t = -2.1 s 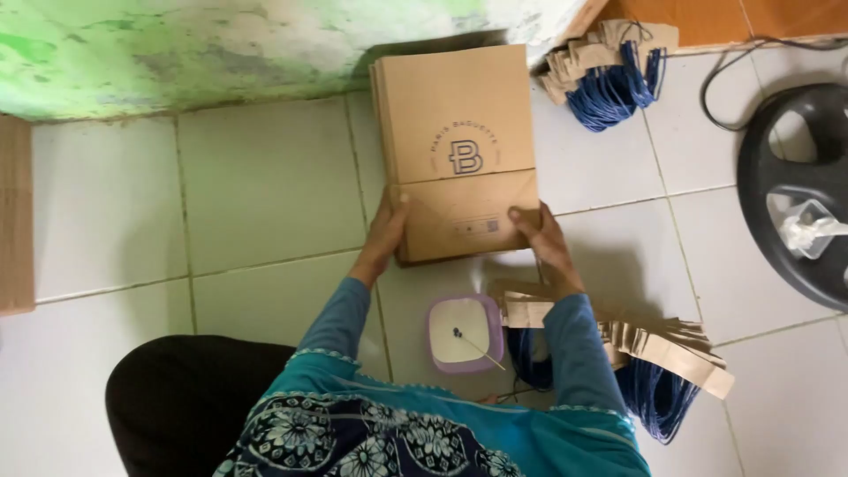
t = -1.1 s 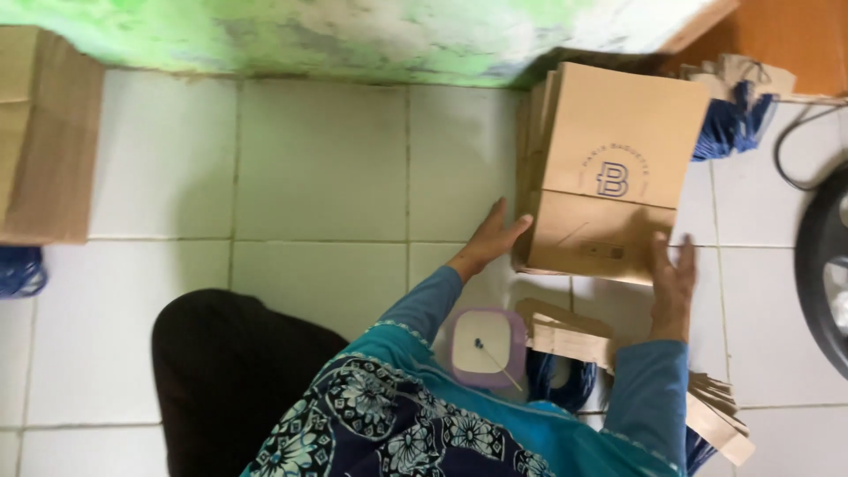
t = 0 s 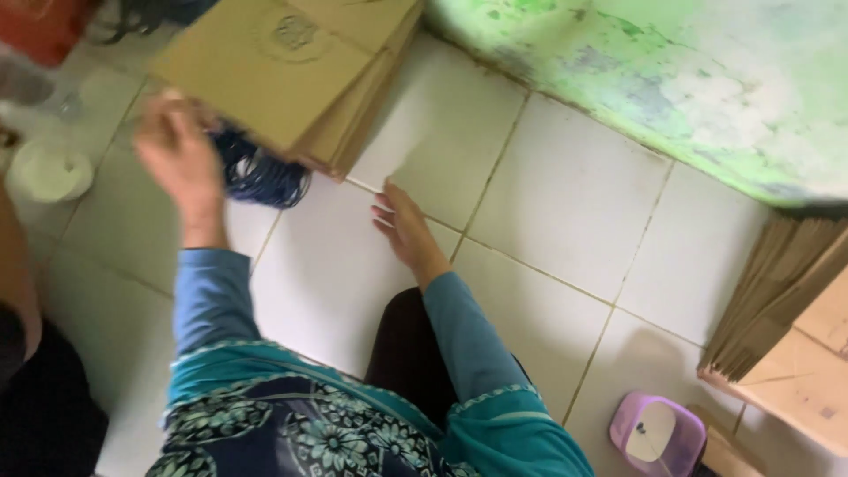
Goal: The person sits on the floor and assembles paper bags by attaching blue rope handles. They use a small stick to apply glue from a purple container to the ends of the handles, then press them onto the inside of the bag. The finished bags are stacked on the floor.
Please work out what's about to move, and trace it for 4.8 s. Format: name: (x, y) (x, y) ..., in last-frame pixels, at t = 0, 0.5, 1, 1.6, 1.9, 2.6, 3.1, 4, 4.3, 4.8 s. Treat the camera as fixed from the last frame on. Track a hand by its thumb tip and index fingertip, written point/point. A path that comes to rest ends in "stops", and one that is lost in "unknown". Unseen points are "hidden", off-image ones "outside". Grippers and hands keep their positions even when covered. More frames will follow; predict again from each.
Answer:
stack of paper bags with blue handles: (298, 66) (284, 65) (329, 87) (457, 135) (462, 136) (447, 119) (431, 114) stops
single brown paper bag: (815, 344) (815, 344) (815, 344) (815, 344) (815, 344) (815, 344) (815, 344) (815, 344) (815, 344) outside
left hand: (176, 98)/(204, 114) (152, 22)/(178, 46) (268, 108)/(250, 101) (415, 172)/(381, 160) (399, 166)/(375, 152) (398, 168)/(375, 151) (549, 416)/(535, 402) (683, 457)/(671, 423) (721, 392)/(707, 365) (736, 378)/(748, 350)
right hand: (390, 180)/(383, 185) (340, 134)/(347, 126) (380, 177)/(373, 173) (524, 233)/(505, 229) (521, 224)/(551, 203) (510, 218)/(540, 202) (591, 467)/(589, 442) outside/(740, 476) (819, 459)/outside (827, 441)/outside

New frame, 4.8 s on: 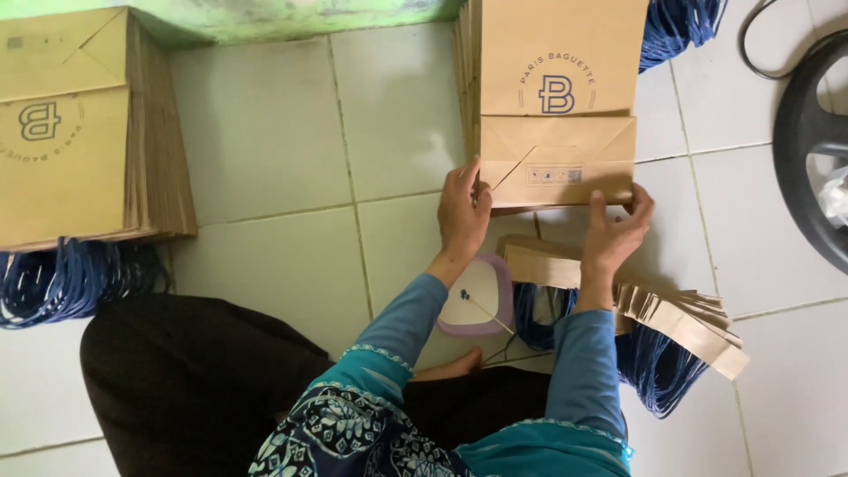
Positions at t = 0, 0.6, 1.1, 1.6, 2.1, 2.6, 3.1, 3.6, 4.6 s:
single brown paper bag: (558, 95) (448, 152) (300, 208) (311, 210) (294, 198) stops
purple glue container: (474, 295) (474, 295) (474, 295) (474, 295) (474, 295) (480, 289) (501, 300) (511, 315) (511, 315)
small bundle of blue rope handles: (543, 289) (543, 289) (543, 289) (543, 289) (543, 289) (556, 264) (576, 267) stops
left hand: (484, 194)/(476, 161) (386, 230)/(358, 190) (253, 251)/(242, 226) (297, 252)/(278, 228) (411, 306)/(409, 279) (446, 295)/(439, 266) (466, 304)/(462, 276) (528, 258)/(532, 232) (544, 257)/(545, 235)
right hand: (599, 196)/(635, 186) (455, 246)/(464, 223) (316, 141)/(285, 103) (319, 293)/(318, 251) (562, 310)/(576, 304) (581, 285)/(601, 272) (606, 278)/(612, 276) (600, 272)/(612, 269) (610, 266)/(617, 259)

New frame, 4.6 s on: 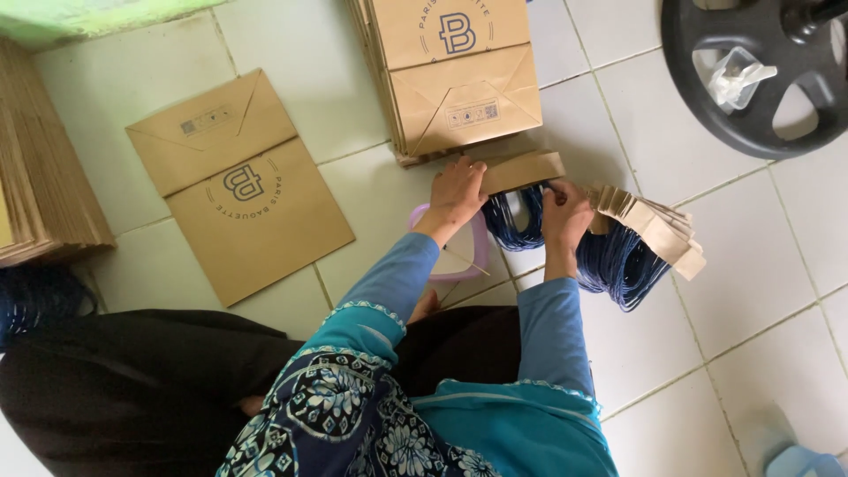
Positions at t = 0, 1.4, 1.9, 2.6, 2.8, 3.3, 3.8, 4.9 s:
small glue stick: (465, 261) (465, 261) (465, 261) (465, 261) (465, 261) (481, 255) (489, 249) (467, 231)
blue rope handle with paper strip: (521, 176) (370, 256) (324, 274) (323, 259) (325, 266) (316, 275) (314, 274) (322, 269)
blue rope handle with paper strip: hidden (362, 272) (343, 272) stops
small bundle of blue rope handles: (519, 196) (498, 207) stops
left hand: (482, 194)/(480, 174) (285, 256)/(281, 237) (313, 284)/(349, 265) (300, 275)/(312, 264) (312, 299)/(338, 265) (326, 278)/(348, 263) (331, 283)/(350, 263) (338, 280)/(354, 256)
right hand: (546, 192)/(552, 184) (396, 258)/(403, 254) (363, 271)/(370, 269) (377, 266)/(375, 260) (367, 277)/(367, 271) (500, 248)/(499, 240) (505, 249)/(504, 248) (485, 241)/(479, 234)

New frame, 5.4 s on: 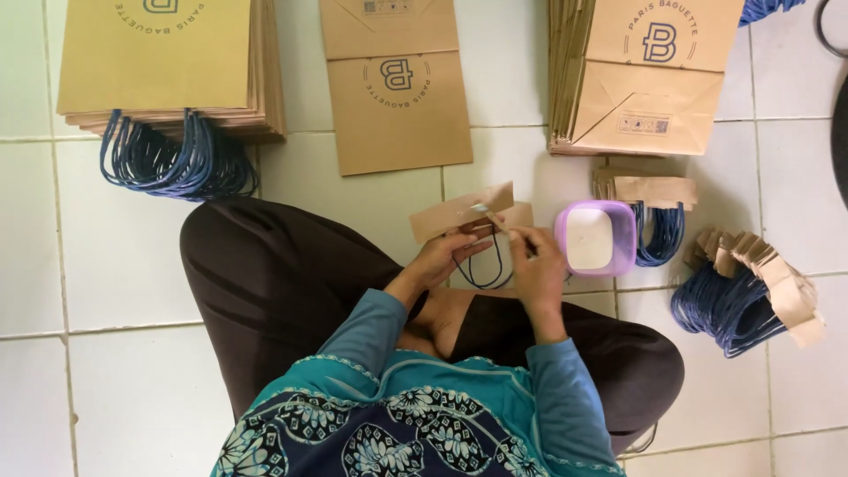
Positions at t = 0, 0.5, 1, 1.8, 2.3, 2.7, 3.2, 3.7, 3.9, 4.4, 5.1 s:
small glue stick: (497, 223) (457, 235) (464, 230) (464, 226) (473, 221) (517, 208) (514, 216) (512, 215) (488, 222) (471, 225) (431, 241)
left hand: (479, 234)/(491, 210) (478, 235)/(487, 226) (475, 236)/(485, 222) (479, 233)/(488, 220) (475, 236)/(488, 214) (479, 237)/(495, 213) (477, 237)/(492, 208) (477, 238)/(492, 210) (480, 237)/(491, 212) (480, 234)/(485, 239) (477, 237)/(483, 232)
right hand: (513, 233)/(513, 230) (470, 241)/(469, 237) (476, 239)/(475, 236) (477, 236)/(479, 230) (487, 231)/(488, 226) (518, 228)/(519, 225) (520, 233)/(520, 226) (517, 231)/(518, 227) (492, 236)/(493, 231) (476, 235)/(475, 233) (444, 247)/(446, 241)

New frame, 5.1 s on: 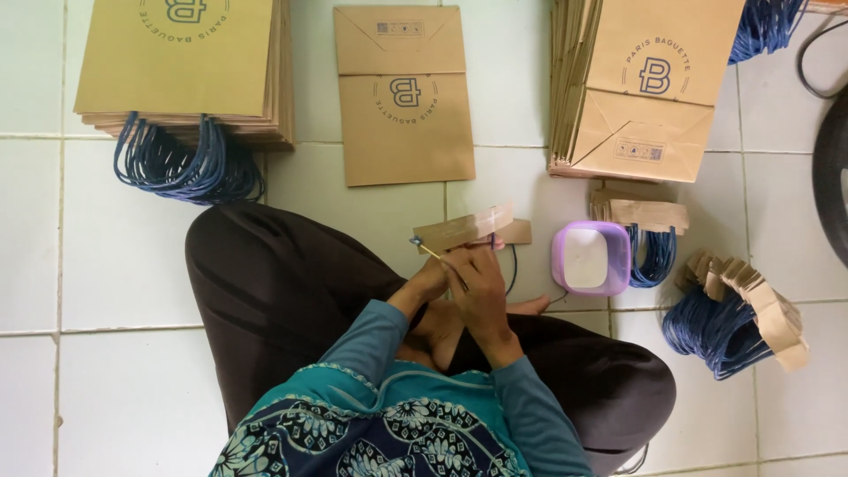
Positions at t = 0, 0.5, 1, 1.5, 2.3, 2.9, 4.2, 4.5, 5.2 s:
small glue stick: (432, 253) (437, 252) (438, 249) (445, 253) (462, 245) (509, 235) (522, 232) (485, 239) (579, 269)
left hand: (475, 252)/(481, 248) (491, 247)/(491, 248) (481, 255)/(483, 253) (477, 253)/(481, 255) (487, 246)/(487, 244) (476, 253)/(489, 223) (477, 255)/(488, 239) stops
right hand: (444, 260)/(446, 254) (448, 257)/(447, 249) (449, 255)/(450, 250) (454, 257)/(455, 253) (477, 254)/(478, 249) (518, 246)/(517, 241) (528, 244)/(527, 240) (497, 256)/(497, 249) (580, 272)/(581, 271)

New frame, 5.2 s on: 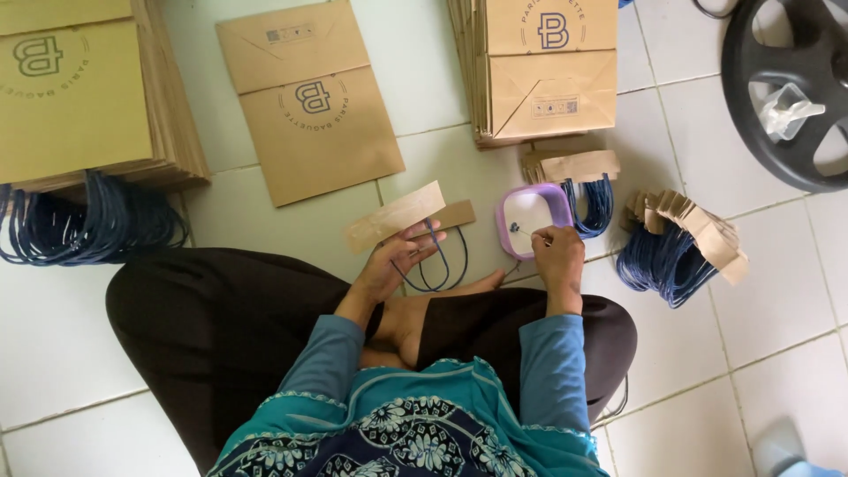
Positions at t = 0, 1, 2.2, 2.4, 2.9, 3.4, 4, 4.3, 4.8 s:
small glue stick: (533, 235) (451, 228) (435, 227) (469, 215) (469, 210) (462, 223) (448, 228) (422, 236) (389, 253)
right hand: (533, 237)/(535, 236) (466, 232)/(467, 226) (453, 234)/(453, 230) (479, 224)/(481, 221) (480, 217)/(479, 214) (473, 231)/(469, 226) (456, 237)/(452, 232) (435, 242)/(437, 238) (400, 258)/(400, 250)

